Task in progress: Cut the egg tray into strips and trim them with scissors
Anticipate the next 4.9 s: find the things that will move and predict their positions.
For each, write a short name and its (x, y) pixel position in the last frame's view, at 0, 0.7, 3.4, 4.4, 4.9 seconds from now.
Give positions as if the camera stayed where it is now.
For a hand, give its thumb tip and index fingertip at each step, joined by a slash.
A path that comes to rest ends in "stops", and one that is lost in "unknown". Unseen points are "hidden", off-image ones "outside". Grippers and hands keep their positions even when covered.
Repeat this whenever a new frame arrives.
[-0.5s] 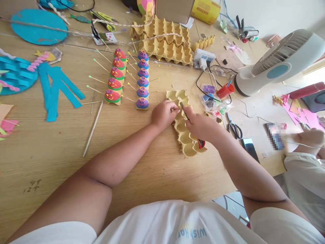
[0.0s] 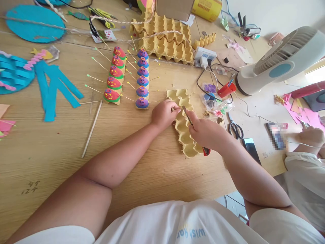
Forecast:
red utility knife: (194, 127) (203, 129) hidden (206, 123) (198, 126)

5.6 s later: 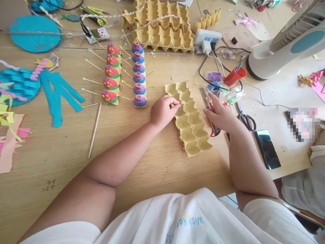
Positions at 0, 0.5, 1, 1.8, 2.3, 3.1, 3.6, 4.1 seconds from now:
yellow two-row egg tray piece: (187, 118) (189, 116) (192, 110) (217, 98) (190, 115) (183, 115) (183, 115) (185, 118)
red utility knife: (210, 113) (206, 110) (214, 103) (238, 101) (216, 102) (208, 104) (210, 104) (218, 107)
left hand: (178, 105)/(178, 106) (178, 103)/(178, 104) (179, 97)/(178, 96) (177, 97)/(179, 94) (178, 94)/(171, 94) (181, 102)/(171, 86) (182, 102)/(172, 86) (186, 106)/(173, 85)
right hand: (204, 109)/(206, 93) (197, 107)/(202, 110) (202, 100)/(199, 99) (210, 108)/(211, 97) (201, 112)/(199, 99) (202, 105)/(205, 93) (206, 107)/(204, 102) unknown

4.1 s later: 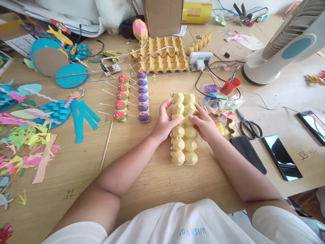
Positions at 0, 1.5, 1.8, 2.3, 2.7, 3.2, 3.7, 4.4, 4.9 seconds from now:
yellow two-row egg tray piece: (183, 129) (184, 124) (184, 124) (184, 125) (185, 125) (185, 131) (185, 135) (185, 136) (185, 139)
left hand: (183, 118)/(170, 100) (183, 115)/(181, 109) (183, 115)/(181, 109) (184, 116)/(181, 111) (183, 116)/(181, 110) (175, 108)/(178, 110) (182, 113)/(179, 109) (182, 114)/(181, 110) (182, 114)/(181, 111)

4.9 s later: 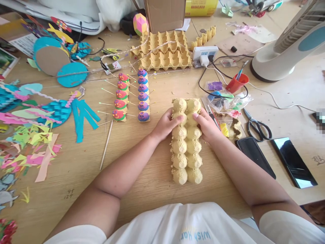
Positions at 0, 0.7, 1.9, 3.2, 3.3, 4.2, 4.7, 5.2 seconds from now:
yellow two-row egg tray piece: (186, 140) (188, 147) (187, 148) (186, 148) (186, 148) (186, 148) (187, 141) (192, 123)
left hand: (183, 114)/(182, 111) (181, 109)/(179, 110) (180, 108)/(180, 114) (184, 110)/(182, 112) (184, 110)/(182, 113) (183, 109)/(181, 114) (172, 101)/(178, 105) (190, 120)/(184, 107)
right hand: (191, 113)/(188, 107) (190, 108)/(187, 106) (192, 108)/(191, 112) (191, 109)/(190, 110) (191, 109)/(190, 110) (191, 108)/(190, 112) (191, 113)/(186, 113) (214, 100)/(193, 99)

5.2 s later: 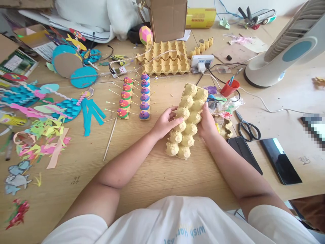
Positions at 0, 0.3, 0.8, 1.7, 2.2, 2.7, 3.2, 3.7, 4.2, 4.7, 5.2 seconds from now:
yellow two-row egg tray piece: (187, 121) (184, 117) (187, 110) (175, 101) (179, 96) (177, 88) (181, 101) (184, 99) (178, 99) (174, 94) (173, 98)
left hand: (184, 118)/(180, 108) (180, 115)/(174, 104) (181, 134)/(174, 117) (173, 132)/(165, 117) (178, 137)/(174, 122) (179, 138)/(174, 124) (182, 147)/(177, 130) (183, 149)/(177, 132) (180, 147)/(174, 133) (177, 144)/(172, 131) (176, 143)/(171, 132)
right hand: (205, 102)/(189, 101) (196, 108)/(186, 105) (192, 115)/(190, 108) (180, 130)/(178, 115) (182, 126)/(181, 111) (177, 129)/(177, 118) (181, 135)/(180, 122) (183, 135)/(182, 123) (179, 141)/(178, 125) (177, 147)/(178, 128) (177, 147)/(178, 129)

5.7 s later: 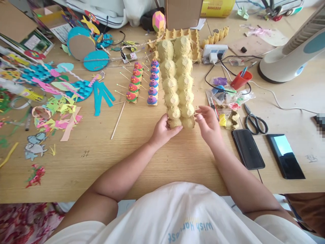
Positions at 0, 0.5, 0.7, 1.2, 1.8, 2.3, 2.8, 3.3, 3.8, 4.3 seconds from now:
yellow two-row egg tray piece: (178, 83) (179, 86) (178, 85) (177, 83) (149, 66) (139, 59) (148, 64) (151, 67) (136, 63) (146, 69)
black-handled scissors: (253, 120) (250, 117) (251, 117) (235, 118) (197, 143) (194, 143) (193, 142) (192, 140) (189, 135) (192, 137)
left hand: (183, 127)/(176, 116) (183, 127)/(178, 118) (183, 127)/(178, 118) (183, 126)/(176, 116) (173, 120)/(165, 107) (176, 123)/(165, 108) (177, 125)/(167, 107) (175, 121)/(167, 107) (171, 117)/(161, 105) (172, 121)/(164, 107)
right hand: (197, 116)/(197, 107) (251, 122)/(254, 117) (250, 123)/(255, 117) (221, 119)/(224, 111) (188, 148)/(186, 139) (185, 142)/(187, 143) (184, 140)/(185, 140) (183, 140)/(185, 137) (179, 135)/(182, 135) (182, 138)/(185, 137)

